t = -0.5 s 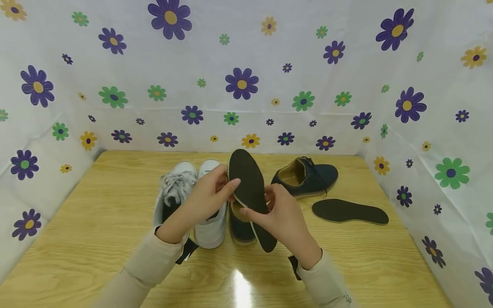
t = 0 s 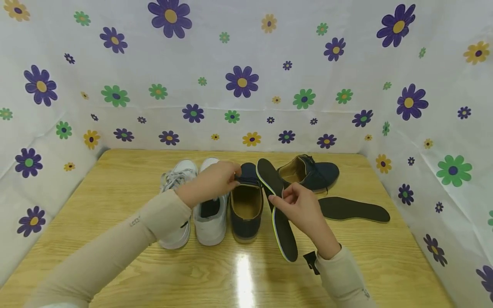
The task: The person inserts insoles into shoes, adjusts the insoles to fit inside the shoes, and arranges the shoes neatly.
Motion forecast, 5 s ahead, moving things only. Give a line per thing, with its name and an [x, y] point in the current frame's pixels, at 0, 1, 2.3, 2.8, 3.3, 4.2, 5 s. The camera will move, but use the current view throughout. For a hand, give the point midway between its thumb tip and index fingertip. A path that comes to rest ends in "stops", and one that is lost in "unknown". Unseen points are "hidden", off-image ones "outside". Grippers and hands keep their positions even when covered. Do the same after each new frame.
black insole: [278, 210] [252, 213] [240, 218] [240, 193] [240, 199] [239, 194] [236, 210]
right hand: [267, 197] [246, 205] [231, 198] [231, 212] [234, 218] [233, 210] [233, 201]

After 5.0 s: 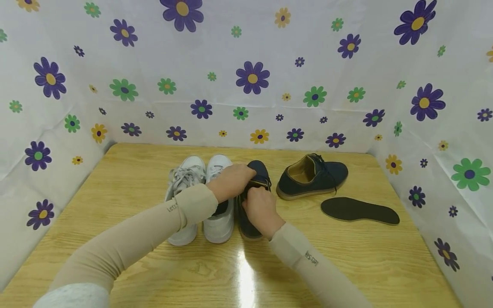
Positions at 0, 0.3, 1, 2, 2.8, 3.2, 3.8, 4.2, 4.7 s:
black insole: [250, 210] [250, 210] [253, 198] [258, 191] stops
navy lace-up shoe: [313, 176] [313, 176] [313, 176] [315, 176] [315, 176] [304, 176] [299, 186] [297, 194] [296, 199]
left hand: [243, 179] [244, 179] [244, 178] [252, 189] [259, 215] stops
right hand: [241, 199] [242, 202] [243, 210] [282, 174] [278, 180] [280, 186] [289, 205] [290, 215] [290, 220]

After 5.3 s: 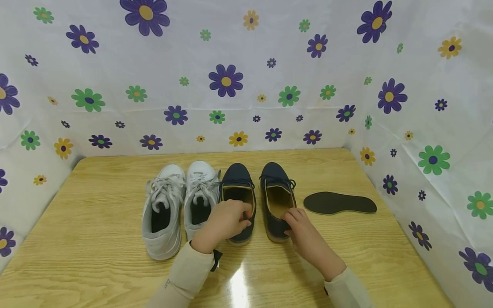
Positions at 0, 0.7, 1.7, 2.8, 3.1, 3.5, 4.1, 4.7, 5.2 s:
black insole: [340, 203] [338, 203] [336, 206] [327, 194] [307, 181] [269, 193] [280, 203] [271, 207] [294, 216]
left hand: [242, 218] [242, 218] [241, 219] [241, 219] [245, 212] [247, 194] [249, 202] [249, 201] [268, 192]
right hand: [273, 221] [323, 204] [328, 204] [320, 196] [303, 187] [276, 197] [268, 206] [257, 202] [270, 198]

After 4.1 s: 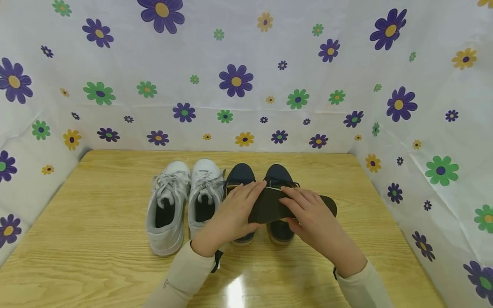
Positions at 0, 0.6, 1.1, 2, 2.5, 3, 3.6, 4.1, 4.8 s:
black insole: [287, 205] [276, 208] [298, 217] [313, 239] [296, 227] [289, 222] [285, 219] [284, 207] [286, 201]
left hand: [254, 202] [255, 202] [274, 194] [272, 182] stops
right hand: [273, 207] [263, 203] [276, 199] [297, 215] [282, 208] [274, 200] [270, 196] [269, 212] [274, 217]

